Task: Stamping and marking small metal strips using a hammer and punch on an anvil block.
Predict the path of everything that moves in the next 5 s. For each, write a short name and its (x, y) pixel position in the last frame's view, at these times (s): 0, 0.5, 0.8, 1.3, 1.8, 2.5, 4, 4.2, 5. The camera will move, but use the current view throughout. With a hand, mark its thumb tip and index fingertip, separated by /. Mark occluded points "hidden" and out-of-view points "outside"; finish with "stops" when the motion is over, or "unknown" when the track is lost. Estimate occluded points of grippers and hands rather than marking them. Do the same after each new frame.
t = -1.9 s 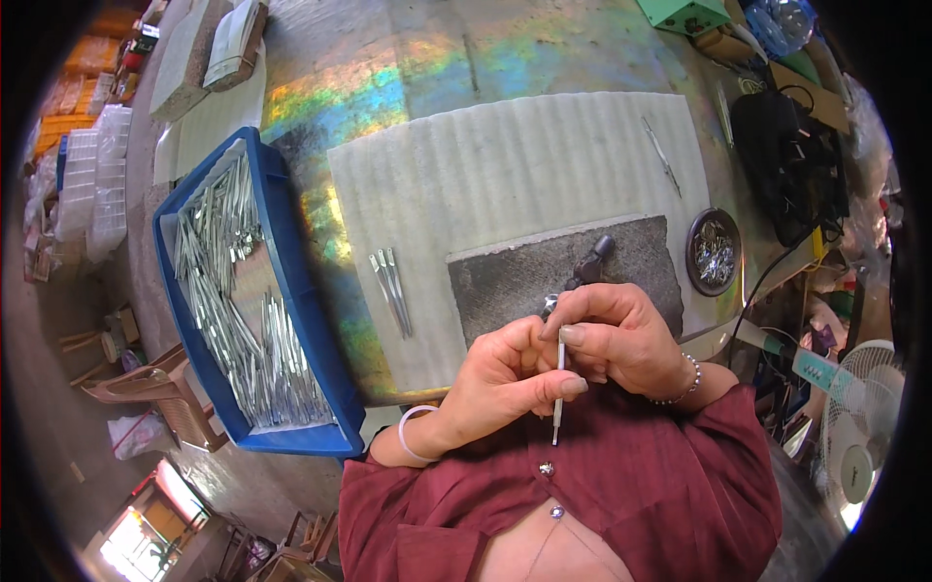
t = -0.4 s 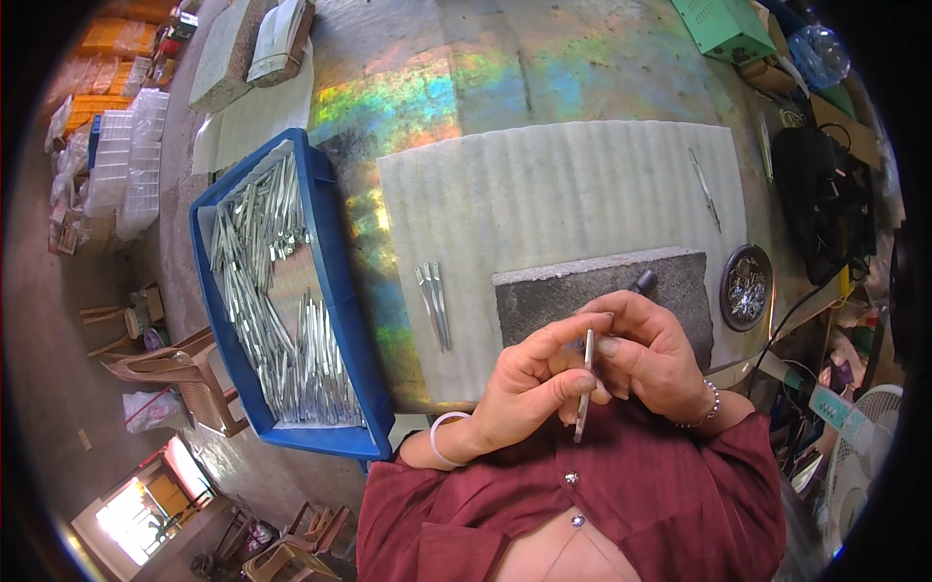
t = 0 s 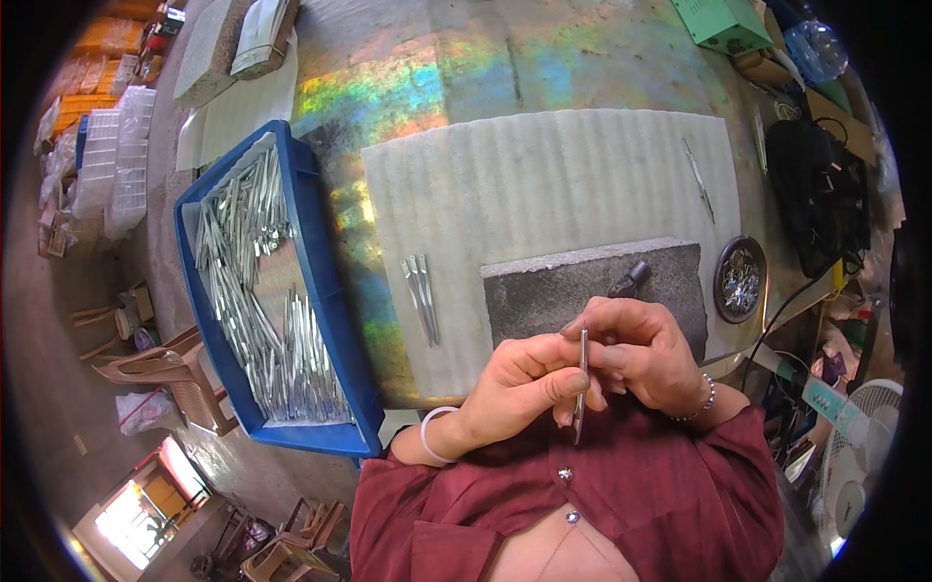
thin metal strip: (581, 386) (589, 395) (586, 388) (583, 386) (570, 394) (570, 397) (583, 415) (583, 414) (573, 405)
left hand: (578, 370)/(606, 354) (592, 384)/(614, 383) (588, 373)/(610, 376) (583, 373)/(603, 377) (568, 376)/(590, 389) (570, 380)/(590, 394) (583, 400)/(607, 410) (585, 400)/(605, 409) (573, 388)/(593, 393)
right hand: (593, 350)/(569, 334) (598, 345)/(583, 346) (595, 339)/(579, 341) (589, 343)/(574, 343) (578, 343)/(555, 349) (576, 346)/(549, 354) (593, 370)/(566, 382) (590, 368)/(564, 380) (577, 354)/(556, 368)

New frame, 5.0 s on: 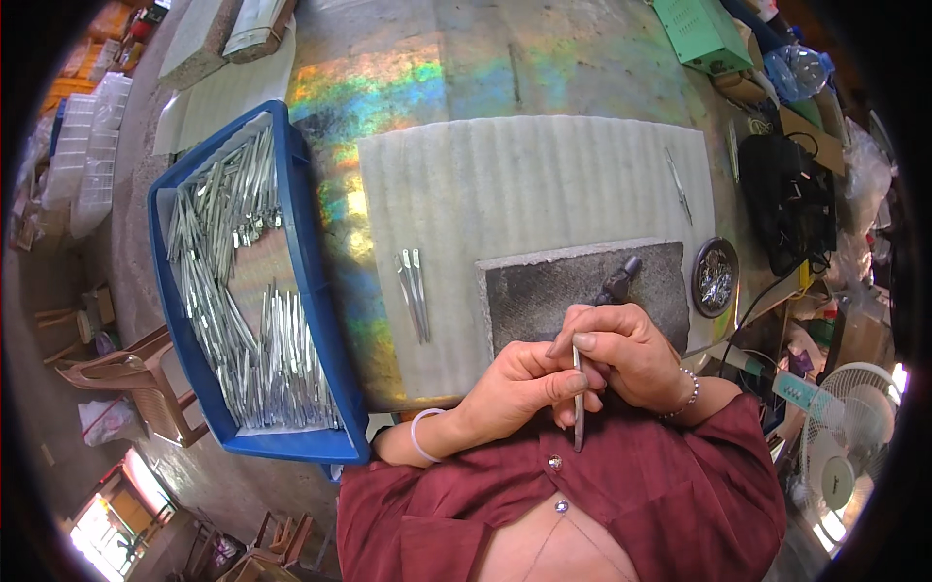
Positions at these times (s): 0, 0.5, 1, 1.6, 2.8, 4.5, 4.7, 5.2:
thin metal strip: (578, 391) (571, 380) (544, 369) (544, 368) (540, 365) (512, 391) (510, 389) (517, 391)
left hand: (577, 375)/(595, 380) (570, 360)/(594, 365) (548, 352)/(564, 302) (551, 346)/(559, 298) (545, 336)/(558, 306) (513, 372)/(512, 361) stops
right hand: (581, 341)/(561, 356) (582, 329)/(552, 321) (596, 316)/(574, 300) (585, 320)/(569, 299) (579, 336)/(571, 320) (516, 342)/(498, 334) (514, 341)/(504, 336) (522, 341)/(513, 344)

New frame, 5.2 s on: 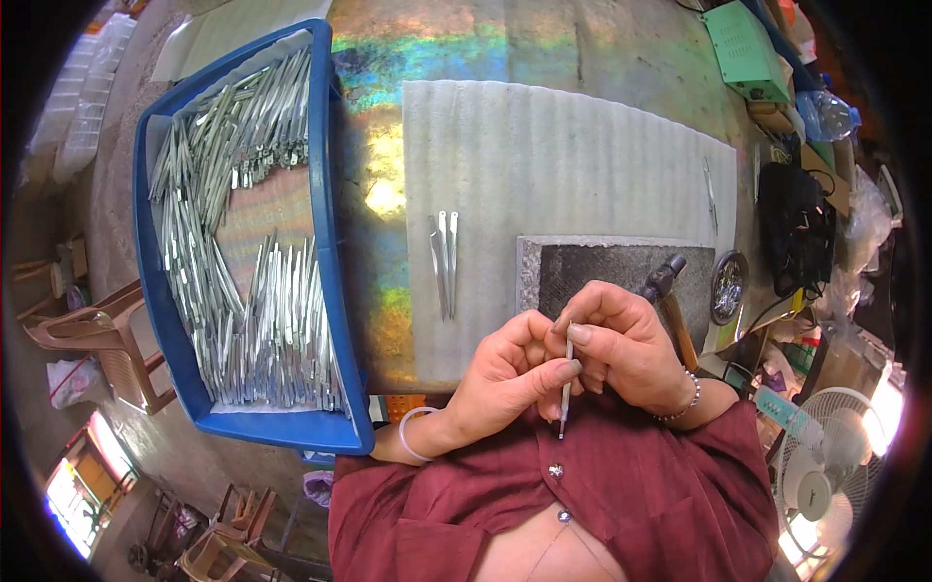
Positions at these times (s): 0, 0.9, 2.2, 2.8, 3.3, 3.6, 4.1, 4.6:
right hand: (579, 329)/(568, 331) (579, 323)/(571, 327) (575, 318)/(568, 323) (575, 316)/(559, 318) stops

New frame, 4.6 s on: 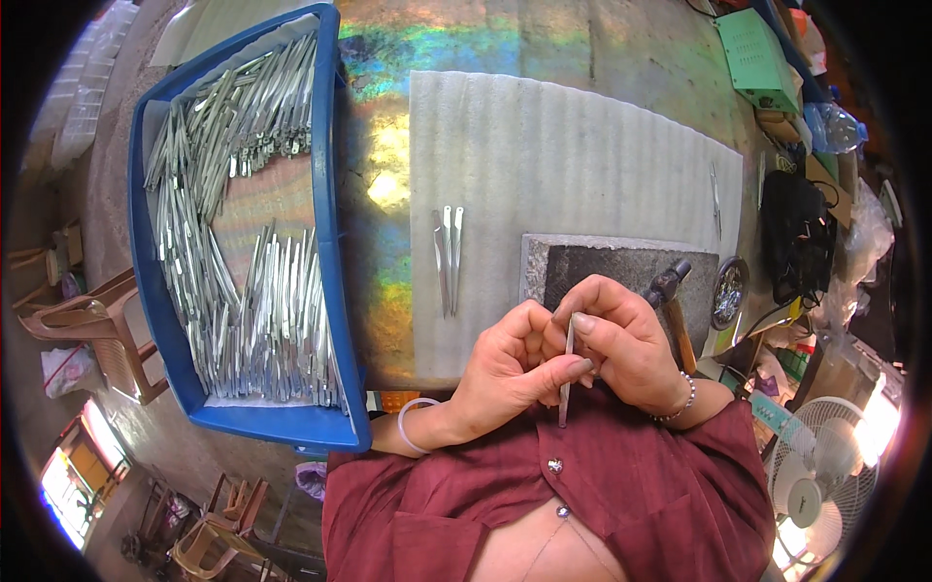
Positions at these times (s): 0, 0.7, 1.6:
thin metal strip: (566, 370) (575, 379) (585, 387)
left hand: (578, 358)/(560, 344) (584, 368)/(566, 354) (593, 377)/(574, 361)
right hand: (581, 317)/(566, 316) (591, 327)/(574, 329) (600, 337)/(584, 339)

